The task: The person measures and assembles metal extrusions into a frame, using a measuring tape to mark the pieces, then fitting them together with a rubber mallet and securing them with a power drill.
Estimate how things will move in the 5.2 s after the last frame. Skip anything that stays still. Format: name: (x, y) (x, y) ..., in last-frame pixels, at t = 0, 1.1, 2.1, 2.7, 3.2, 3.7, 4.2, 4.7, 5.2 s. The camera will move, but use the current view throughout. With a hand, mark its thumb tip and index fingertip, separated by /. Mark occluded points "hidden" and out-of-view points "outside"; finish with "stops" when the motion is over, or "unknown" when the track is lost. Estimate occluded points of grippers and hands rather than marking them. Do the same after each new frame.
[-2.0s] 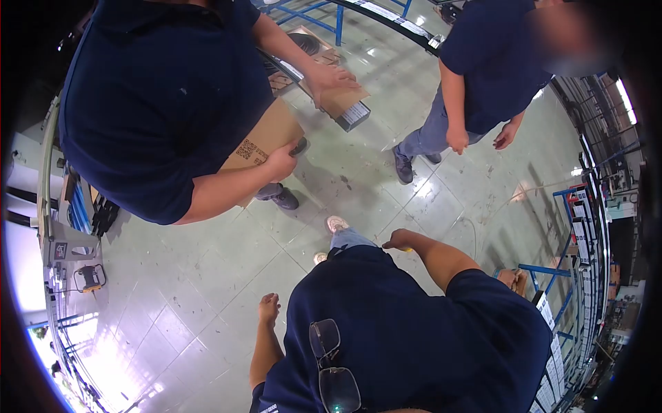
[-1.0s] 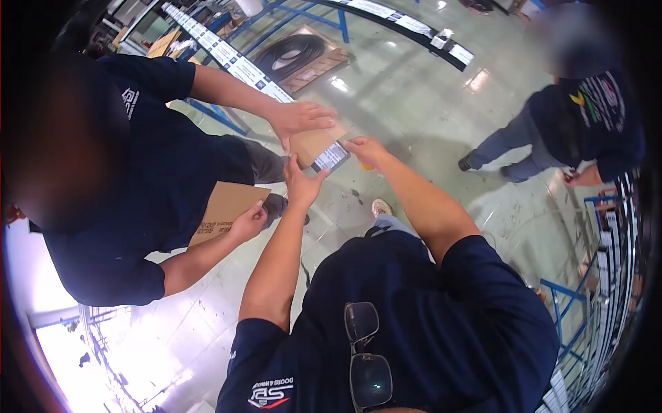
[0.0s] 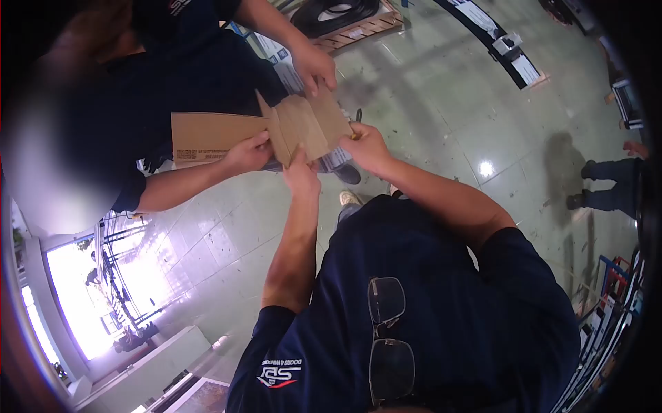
small folded cardboard piece: (305, 126) (319, 124) (333, 130) (331, 128) (320, 119) (330, 120) (324, 120) (329, 115) (332, 115)
yellow tape measure: hidden (359, 147) (378, 147) (375, 149) (377, 141) (378, 146) (379, 150) (473, 212) hidden
left hand: (301, 147)/(293, 144) (317, 146)/(300, 132) (307, 139)/(311, 140) (327, 141)/(308, 148) (311, 140)/(311, 143) (306, 145)/(310, 148) (319, 141)/(304, 130) (323, 143)/(311, 132) (317, 159)/(303, 151)
right hand: (338, 141)/(343, 142) (336, 123)/(336, 126) (358, 125)/(362, 136) (352, 126)/(361, 138) (354, 121)/(363, 131) (356, 127)/(363, 139) (356, 128)/(362, 140) (460, 193)/(464, 198) (457, 272)/(455, 274)

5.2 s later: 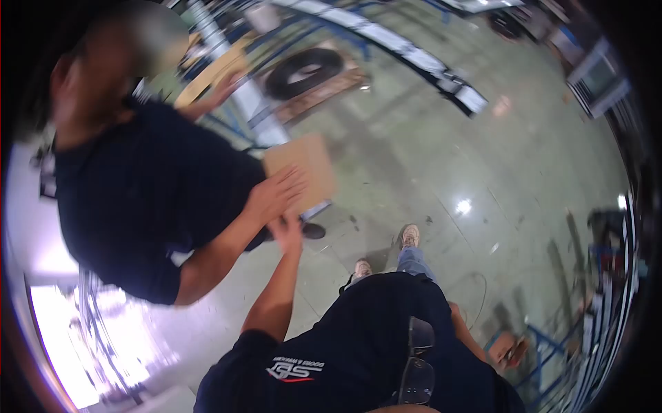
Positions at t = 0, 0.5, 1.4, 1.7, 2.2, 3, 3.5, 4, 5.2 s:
yellow tape measure: hidden hidden (543, 244) (555, 232) (634, 208) (635, 261) hidden hidden hidden
left hand: (292, 210)/(280, 204) (424, 199)/(421, 188) (557, 145)/(555, 143) (574, 148)/(571, 146) (607, 152)/(605, 151) unknown
right hand: (440, 300)/(439, 303) (494, 267)/(495, 272) (549, 232)/(541, 239) (558, 220)/(553, 223) (635, 202)/(633, 202) (636, 255)/(635, 265) stops

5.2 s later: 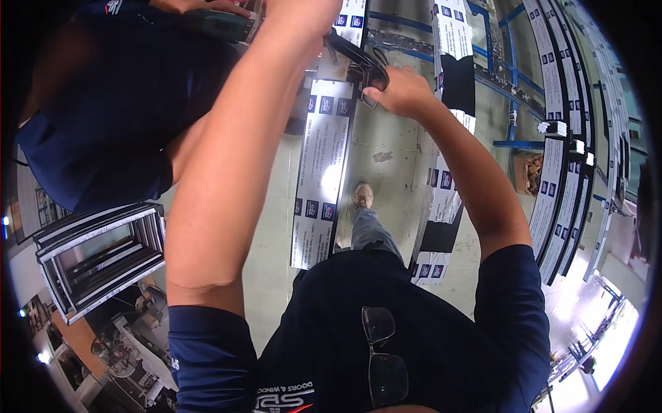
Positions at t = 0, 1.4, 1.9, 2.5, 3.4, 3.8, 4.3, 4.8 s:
yellow tape measure: hidden hidden hidden (370, 220) (218, 280) (195, 273) (252, 304) (308, 308)
black C-clamp with steel screw: (357, 58) (353, 54) (352, 53) (368, 68) stops
left hand: outside outside outside (257, 236)/(267, 247) (183, 298)/(181, 290) (204, 282)/(205, 262) (251, 300)/(266, 293) (306, 304)/(319, 292)
right hand: (369, 92)/(382, 88) (373, 91)/(383, 87) (371, 96)/(383, 87) (350, 235)/(356, 217) (197, 284)/(205, 262) (188, 275)/(203, 251) (275, 311)/(291, 295) (333, 306)/(340, 290)

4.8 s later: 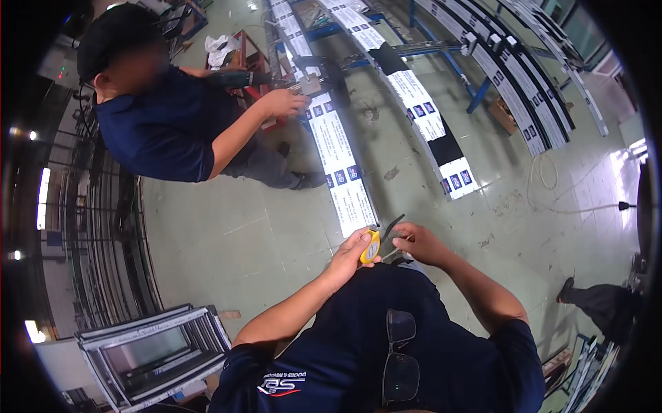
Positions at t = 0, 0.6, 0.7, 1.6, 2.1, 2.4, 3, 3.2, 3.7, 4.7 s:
yellow tape measure: (369, 247) (276, 240) (265, 245) hidden hidden hidden hidden hidden hidden hidden
left hand: (364, 234)/(373, 230) (267, 230)/(280, 225) (256, 234)/(269, 230) (287, 129)/(290, 122) (303, 108)/(311, 105) (302, 108)/(315, 108) (296, 91)/(311, 99) (301, 97)/(319, 98) (203, 219)/(207, 223) (299, 119)/(306, 112)
right hand: (394, 242)/(394, 230) (320, 216)/(325, 202) (313, 207)/(320, 193) (302, 103)/(304, 90) (299, 112)/(305, 99) (293, 125)/(301, 109) (286, 144)/(299, 130) (286, 150)/(298, 135) (244, 184)/(256, 169) (310, 198)/(320, 185)

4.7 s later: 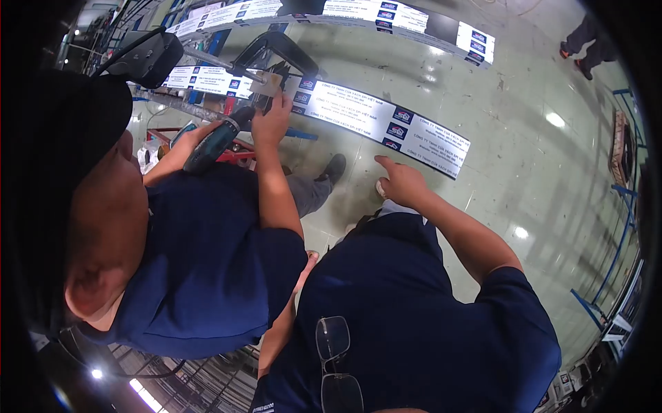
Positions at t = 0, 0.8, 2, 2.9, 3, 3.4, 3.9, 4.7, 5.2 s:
left hand: (289, 125)/(289, 113) (272, 108)/(278, 96) (253, 109)/(277, 89) (260, 108)/(275, 94) (259, 108)/(274, 94) (254, 110)/(275, 91) (260, 112)/(276, 93) stops
right hand: (385, 180)/(379, 159) (379, 172)/(373, 152) (378, 173)/(373, 153) (376, 174)/(369, 154) (376, 174)/(369, 155) (376, 175)/(368, 157) (376, 179)/(368, 160) stops

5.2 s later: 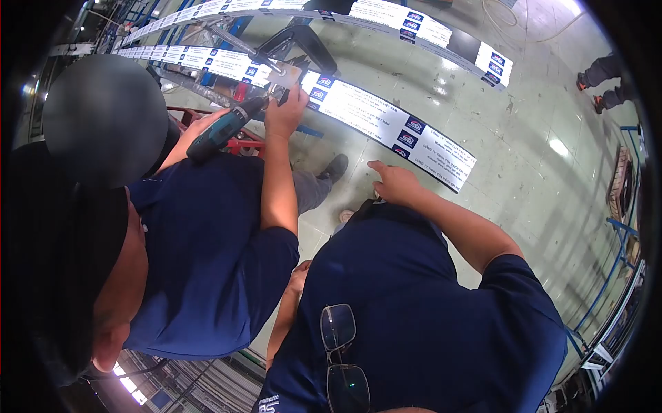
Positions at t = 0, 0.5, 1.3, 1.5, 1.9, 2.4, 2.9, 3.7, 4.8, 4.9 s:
yellow tape measure: hidden hidden hidden hidden hidden (289, 341) (234, 292) (180, 217) (168, 177) (167, 178)
left hand: (277, 100)/(294, 88) (312, 206)/(311, 199) (320, 266)/(322, 269) (314, 272)/(317, 275) (297, 297)/(298, 292) (286, 332)/(289, 331) (231, 284)/(237, 282) (182, 218)/(183, 212) (169, 175)/(166, 176) (168, 178)/(165, 176)
right hand: (378, 185)/(372, 164) (375, 186)/(370, 166) (364, 193)/(357, 175) (349, 204)/(341, 187) (286, 250)/(278, 236) (238, 291)/(233, 281) (215, 245)/(215, 236) (203, 209)/(205, 198) (172, 147)/(179, 138) (172, 145)/(182, 138)

